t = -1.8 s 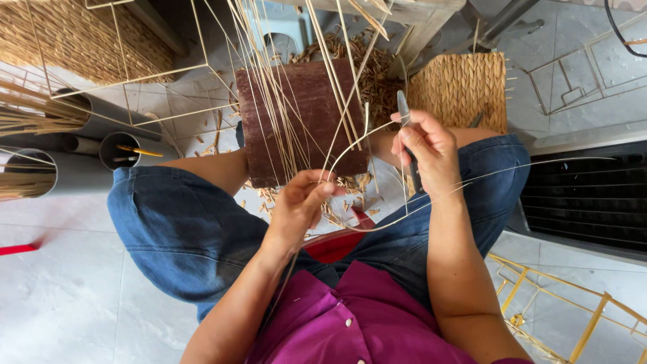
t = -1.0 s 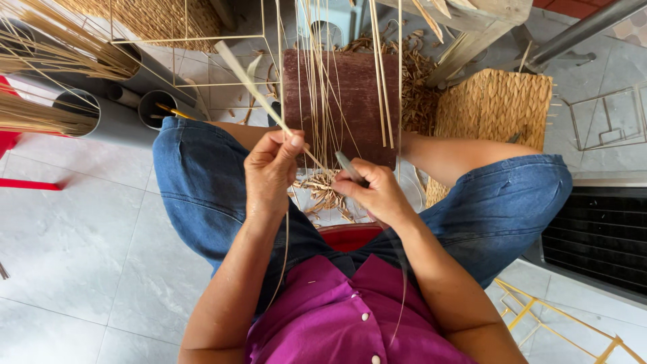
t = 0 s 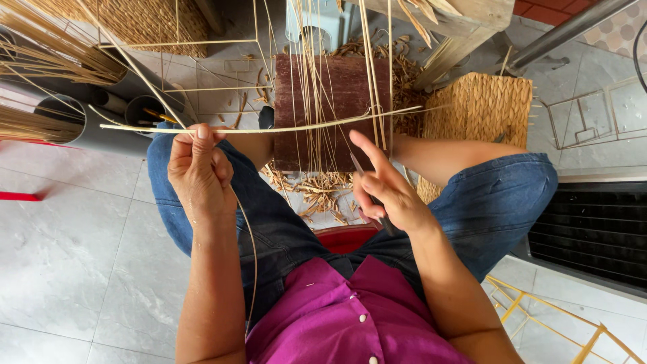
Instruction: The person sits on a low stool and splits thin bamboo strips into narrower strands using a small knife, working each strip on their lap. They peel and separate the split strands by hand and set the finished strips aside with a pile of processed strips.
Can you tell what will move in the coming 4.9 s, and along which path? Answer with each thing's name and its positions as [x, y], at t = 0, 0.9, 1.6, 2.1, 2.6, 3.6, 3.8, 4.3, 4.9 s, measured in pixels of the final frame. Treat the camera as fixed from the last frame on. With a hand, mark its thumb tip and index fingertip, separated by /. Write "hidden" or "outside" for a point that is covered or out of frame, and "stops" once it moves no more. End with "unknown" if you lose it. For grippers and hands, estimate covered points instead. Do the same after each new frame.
small knife with black handle: [369, 187] [406, 177] [411, 169] [405, 168] [405, 184] [329, 113] [343, 117] [331, 142] [464, 165]
thin bamboo strip with frayed end: [263, 130] [293, 130] [284, 128] [262, 134] [260, 138] [317, 101] [315, 109] [290, 140] [248, 110]
long thin bamboo strand: [207, 152] [208, 148] [206, 142] [206, 141] [215, 132] [304, 135] [310, 126] [270, 128] [155, 133]
left hand: [198, 129]/[206, 138] [201, 129]/[213, 136] [200, 127]/[210, 134] [206, 129]/[212, 137] [225, 123]/[229, 131] [314, 146]/[307, 149] [309, 152]/[300, 144] [285, 130]/[290, 129] [153, 120]/[173, 120]
right hand: [368, 179]/[354, 139] [412, 156]/[410, 112] [416, 153]/[414, 115] [404, 147]/[409, 118] [414, 149]/[403, 149] [308, 122]/[309, 102] [318, 101]/[317, 99] [307, 131]/[310, 134] [466, 122]/[469, 125]

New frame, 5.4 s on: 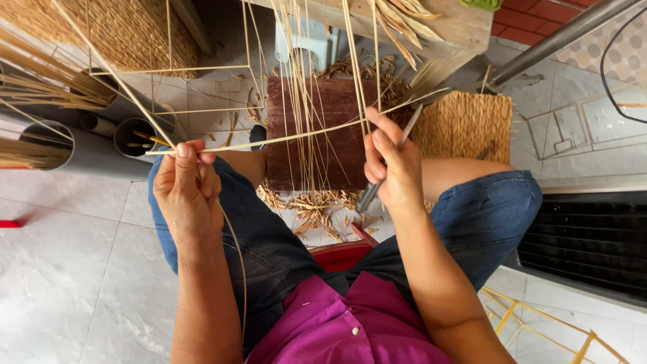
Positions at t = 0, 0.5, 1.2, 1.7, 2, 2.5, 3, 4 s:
small knife with black handle: [389, 160] [447, 142] [409, 155] [388, 144] [375, 160] [384, 179] [462, 198] hidden
thin bamboo strip with frayed end: [298, 135] [400, 113] [361, 121] [365, 136] [351, 137] [311, 125] [217, 116] [432, 45]
long thin bamboo strand: [180, 154] [158, 159] [319, 151] [325, 161] [320, 159] [293, 145] [220, 136] [288, 128]
left hand: [178, 146]/[198, 145] [156, 145]/[152, 129] [337, 154]/[338, 150] [338, 166]/[342, 164] [331, 162]/[336, 161] [305, 142]/[306, 144] [214, 115]/[217, 121] [290, 131]/[302, 123]
right hand: [382, 134]/[374, 118] [439, 109]/[435, 106] [387, 132]/[381, 118] [387, 119]/[359, 107] [354, 144]/[341, 132] [362, 164]/[355, 179] [462, 166]/[453, 173] [433, 71]/[424, 74]

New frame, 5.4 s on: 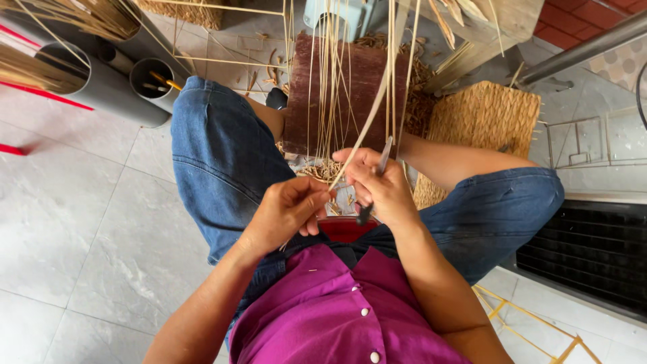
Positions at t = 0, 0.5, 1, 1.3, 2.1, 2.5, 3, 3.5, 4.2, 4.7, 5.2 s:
small knife with black handle: [376, 180] [494, 160] [459, 160] [438, 144] [426, 97] [434, 102] [424, 147] [376, 181] [441, 213] [367, 232] [368, 249]
long thin bamboo strand: [339, 177] [387, 164] [279, 74] [338, 72] [344, 49] hidden hidden hidden hidden hidden hidden
wider flat bamboo strip: [408, 76] [408, 76] [408, 76] [408, 76] [412, 52] [423, 58] [437, 50] [227, 92] [201, 158] [257, 214] [253, 229]
left hand: [322, 195]/[329, 197] [175, 258]/[176, 258] [276, 157]/[281, 144] [351, 100]/[352, 96] [363, 124]/[362, 108] [369, 127]/[368, 117] [380, 129]/[384, 120] [229, 100]/[228, 77] [161, 159]/[173, 157] [304, 241]/[297, 212] [282, 247]/[296, 237]
right hand: [359, 164]/[347, 157] [500, 123]/[491, 118] [461, 127]/[453, 118] [432, 112]/[427, 105] [410, 77]/[410, 81] [422, 78]/[419, 78] [425, 101]/[418, 100] [358, 180]/[355, 179] [430, 188]/[420, 169] [320, 221]/[315, 214] [344, 233]/[316, 224]

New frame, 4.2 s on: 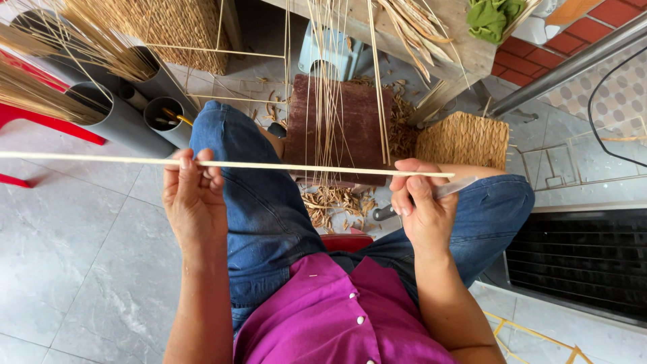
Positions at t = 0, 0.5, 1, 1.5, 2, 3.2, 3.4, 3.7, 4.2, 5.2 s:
small knife with black handle: [425, 198] [362, 209] [364, 213] [402, 186] [366, 195] [354, 216] [367, 220] [366, 220] [321, 245] [308, 264]
wider flat bamboo strip: [217, 164] [247, 219] [235, 235] [210, 247] [231, 253] [108, 195] [126, 210] [178, 225] [200, 262] [163, 293]
left hand: [186, 161]/[196, 159] [310, 216]/[305, 188] [293, 217]/[304, 211] [280, 221]/[283, 209] [283, 211]/[292, 205] [77, 200]/[77, 186] [147, 205]/[154, 196] [272, 242]/[270, 231] [283, 223]/[288, 210] [278, 231]/[275, 223]
right hand: [413, 177]/[404, 163] [323, 202]/[318, 197] [345, 199]/[321, 197] [386, 163]/[371, 167] [343, 176]/[333, 169] [336, 206]/[322, 172] [330, 215]/[327, 199] [326, 212]/[326, 207] [339, 227]/[297, 228] [318, 254]/[296, 212]

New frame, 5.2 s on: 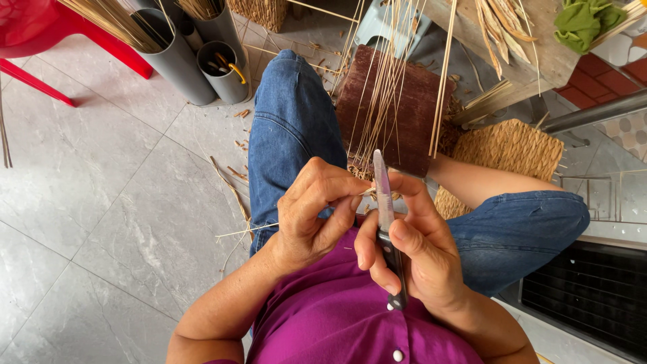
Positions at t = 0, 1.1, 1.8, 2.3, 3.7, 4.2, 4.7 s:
small knife with black handle: [388, 231] [393, 225] [382, 213] [384, 203] [328, 215] [414, 177] [381, 225]
wider flat bamboo strip: [298, 217] [305, 216] [306, 216] [332, 197] [348, 142] [437, 111] [436, 32]
right hand: [404, 222]/[383, 177] [404, 215]/[386, 186] [395, 199]/[377, 170] [395, 186]/[379, 165] [320, 198]/[312, 197] [416, 136]/[396, 144] [364, 198]/[354, 194]

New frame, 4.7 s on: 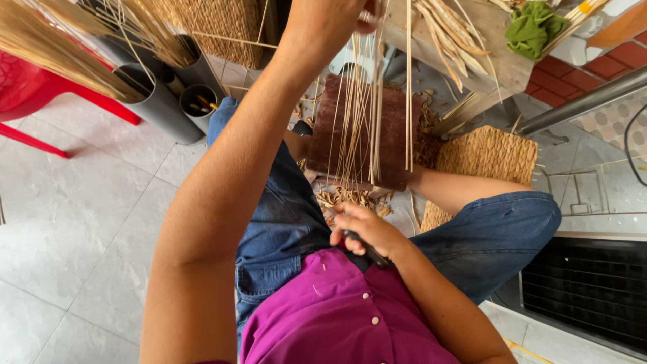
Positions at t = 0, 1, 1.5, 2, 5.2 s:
small knife with black handle: [359, 243] [409, 171] [426, 141] [429, 123] hidden
wider flat bamboo strip: [378, 61] [365, 91] [390, 87] [420, 102] [297, 217]
left hand: [380, 10]/[374, 4] [372, 77]/[374, 66] [386, 104]/[391, 100] [400, 120]/[399, 120] [291, 230]/[294, 219]
right hand: [339, 218]/[331, 215] [397, 158]/[392, 159] [417, 124]/[414, 119] [411, 113]/[411, 114] [382, 108]/[375, 127]

